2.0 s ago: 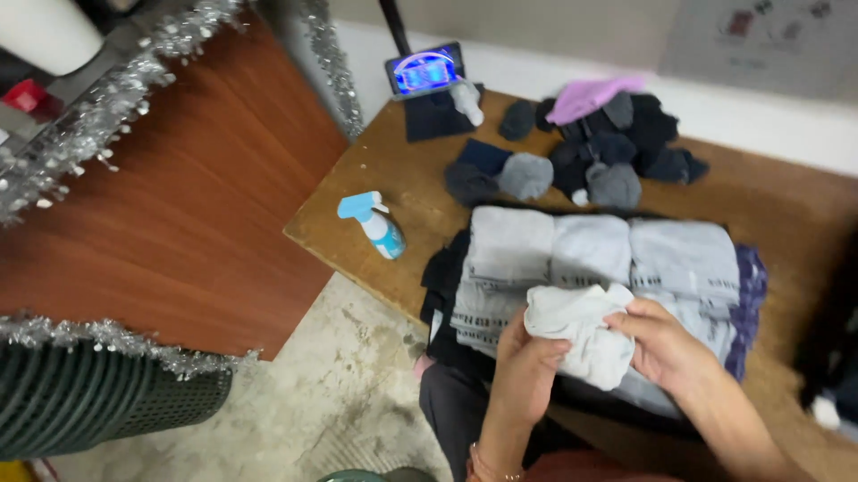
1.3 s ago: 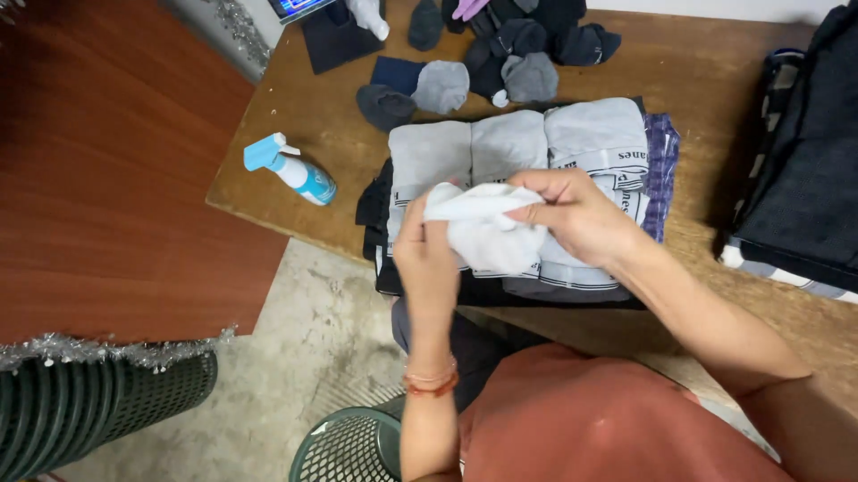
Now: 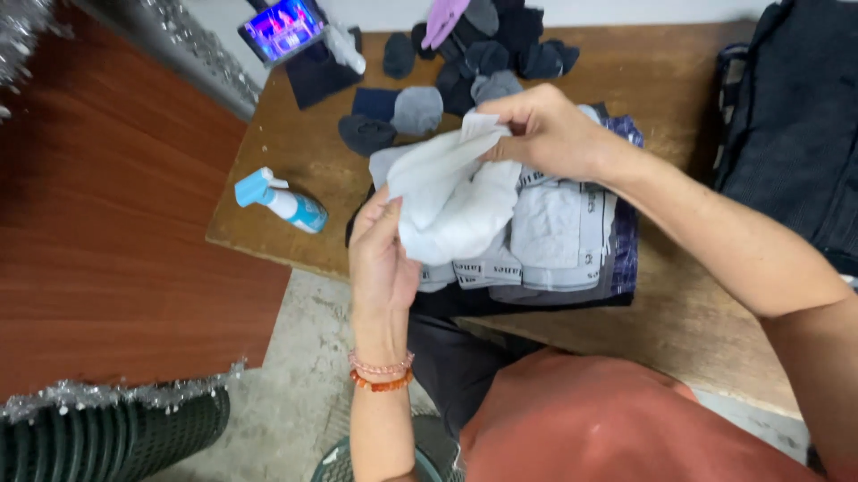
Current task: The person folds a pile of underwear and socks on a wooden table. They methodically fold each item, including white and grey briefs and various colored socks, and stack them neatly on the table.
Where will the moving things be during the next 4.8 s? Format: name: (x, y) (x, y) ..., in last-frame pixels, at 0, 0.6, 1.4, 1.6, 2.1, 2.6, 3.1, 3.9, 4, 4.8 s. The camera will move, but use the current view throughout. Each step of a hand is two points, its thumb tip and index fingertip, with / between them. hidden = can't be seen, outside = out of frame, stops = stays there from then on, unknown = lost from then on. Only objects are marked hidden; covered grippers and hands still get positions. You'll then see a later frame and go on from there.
white briefs: (453, 194) (454, 212) (462, 154) (437, 177) (448, 222) (441, 176) (451, 183) (374, 193) (370, 200) (420, 251)
left hand: (402, 196)/(413, 166) (390, 198)/(400, 188) (348, 210)/(338, 217) (331, 203)/(317, 194) (376, 289)/(375, 279) (356, 196)/(345, 185) (441, 233)/(455, 226) (322, 164)/(354, 185) (316, 152)/(333, 200) (374, 274)/(382, 276)
right hand: (471, 158)/(459, 154) (477, 178)/(462, 177) (524, 104)/(522, 94) (530, 78)/(529, 62) (580, 189)/(543, 197) (520, 133)/(511, 123) (417, 195)/(428, 174) (412, 190)/(376, 110) (409, 190)/(392, 144) (438, 250)/(445, 232)

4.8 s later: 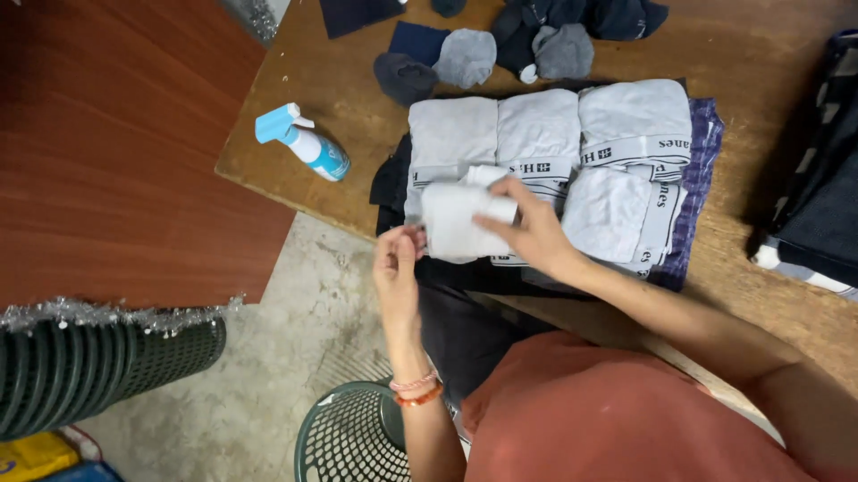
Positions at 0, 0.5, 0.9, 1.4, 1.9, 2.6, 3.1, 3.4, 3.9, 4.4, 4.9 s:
white briefs: (464, 218) (464, 217) (508, 204) (529, 199) (540, 213) stops
pink cloth: outside outside outside outside outside outside outside outside outside outside (765, 68)
left hand: (405, 236)/(414, 239) (471, 252)/(472, 247) (475, 224)/(461, 202) (513, 194)/(489, 184) (530, 188)/(521, 159) (580, 156)/(584, 118) (557, 133)/(543, 86) (534, 122)/(518, 86) (527, 122)/(514, 90) (528, 129)/(516, 98) (522, 125)/(509, 98)
right hand: (479, 219)/(489, 199) (474, 213)/(488, 189) (524, 230)/(547, 187) (526, 181)/(519, 164) (528, 190)/(521, 180) (587, 127)/(589, 92) (560, 43)/(568, 12) (459, 84)/(431, 41) outside unknown

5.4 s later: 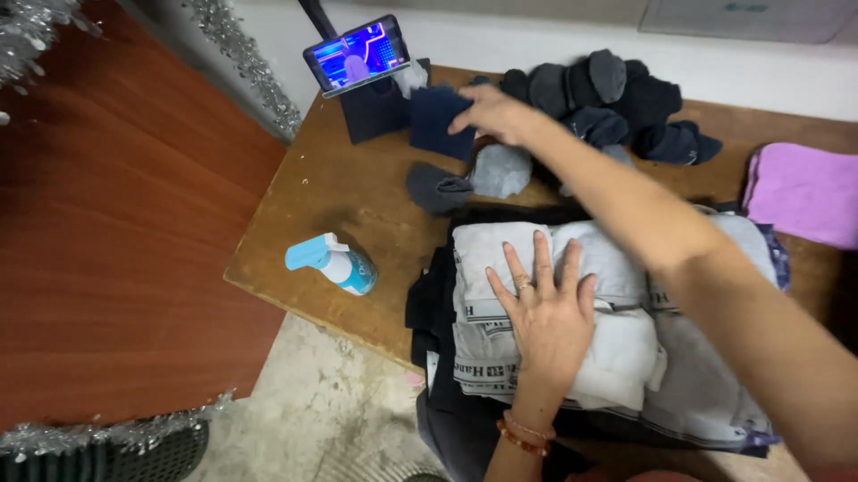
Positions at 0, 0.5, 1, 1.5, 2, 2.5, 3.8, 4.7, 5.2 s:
folded navy cloth: (441, 122) (561, 288) (526, 288) stops
pair of dark grey socks: (437, 189) (437, 189) (437, 189) (437, 189) (434, 179) (513, 303) (551, 412) (637, 385) (613, 448)
left hand: (594, 274)/(575, 244) (526, 306)/(467, 264) (500, 291)/(474, 275) (586, 295)/(551, 247) (584, 294)/(542, 243) (552, 333)/(455, 281) (503, 396)/(506, 356) (453, 433)/(460, 414) (601, 432)/(578, 397)
right hand: (450, 134)/(452, 97) (550, 249)/(515, 211) (511, 241)/(508, 228) (588, 152)/(592, 147) (437, 186)/(432, 147) (567, 364)/(540, 324) (555, 336)/(530, 333) (795, 388)/(768, 286) outside/(627, 433)

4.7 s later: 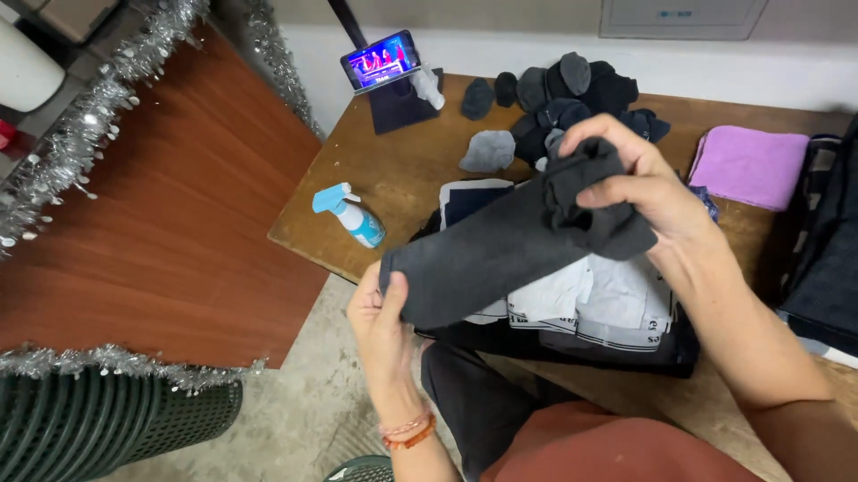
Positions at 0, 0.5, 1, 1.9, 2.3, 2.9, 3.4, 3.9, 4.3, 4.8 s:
pair of dark grey socks: (516, 241) (488, 270) (519, 246) (501, 242) (468, 229) (492, 260) (496, 269) (507, 312) (515, 334) (501, 336)
left hand: (395, 269)/(403, 263) (482, 259)/(471, 239) (475, 270)/(465, 281) (457, 254)/(449, 252) (417, 198)/(409, 198) (472, 308)/(466, 300) (494, 351)/(523, 343) (453, 299)/(443, 278) (453, 318)/(460, 332) (493, 325)/(491, 329)
right hand: (578, 207)/(563, 146) (476, 262)/(461, 210) (579, 146)/(558, 144) (468, 128)/(471, 162) (465, 142)/(444, 150) (477, 220)/(454, 209) (492, 213)/(454, 194) (481, 294)/(480, 292) (495, 306)/(490, 310) (502, 327)/(492, 309)

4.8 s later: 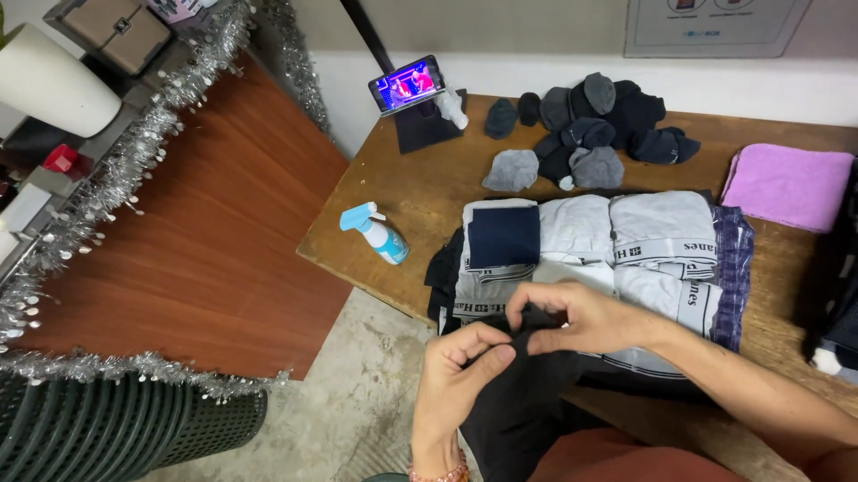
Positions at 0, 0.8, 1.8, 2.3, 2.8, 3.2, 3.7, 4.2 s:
pair of dark grey socks: (523, 361) (514, 353) (511, 328) (526, 307) (541, 286) (579, 252) (659, 266) (645, 248)
left hand: (515, 347)/(513, 352) (494, 339)/(465, 342) (498, 314)/(478, 284) (498, 303)/(445, 250) (484, 258)/(486, 230) (558, 293)/(541, 256) (634, 312)/(625, 280) (695, 330)/(680, 289)
right hand: (524, 350)/(514, 332) (530, 319)/(527, 328) (516, 289)/(496, 283) (510, 289)/(493, 260) (520, 241)/(516, 232) (564, 163)/(556, 161) (654, 197)/(676, 195) (598, 208)/(610, 185)

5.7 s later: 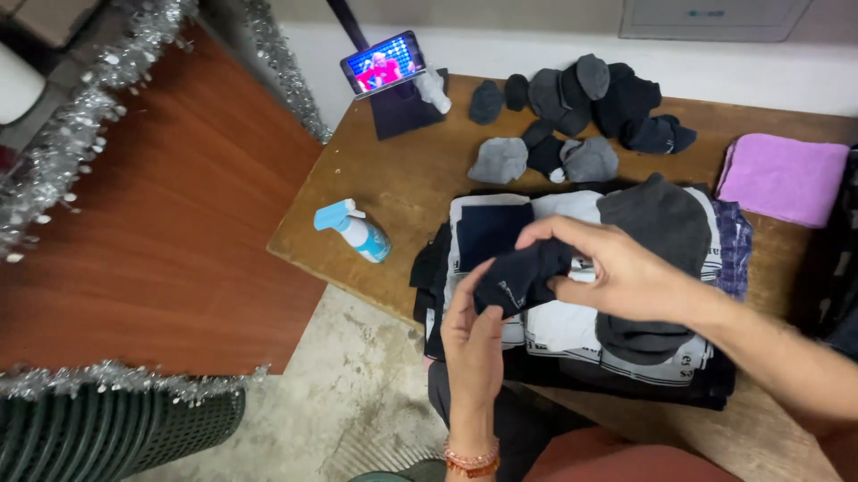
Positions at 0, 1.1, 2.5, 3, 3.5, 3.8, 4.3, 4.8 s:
dark navy sock with logo: (520, 277) (517, 315) (522, 307) (514, 308) (516, 307) (529, 308) (512, 305) (489, 334)
left hand: (498, 305)/(490, 264) (507, 365)/(491, 305) (500, 353)/(499, 319) (497, 346)/(502, 331) (512, 333)/(510, 328) (525, 335)/(493, 289) (501, 324)/(465, 288) (513, 351)/(464, 301)
right hand: (553, 286)/(520, 251) (529, 367)/(528, 327) (530, 369)/(538, 327) (524, 344)/(517, 312) (555, 304)/(528, 298) (569, 276)/(541, 275) (546, 306)/(545, 296) (511, 338)/(508, 324)

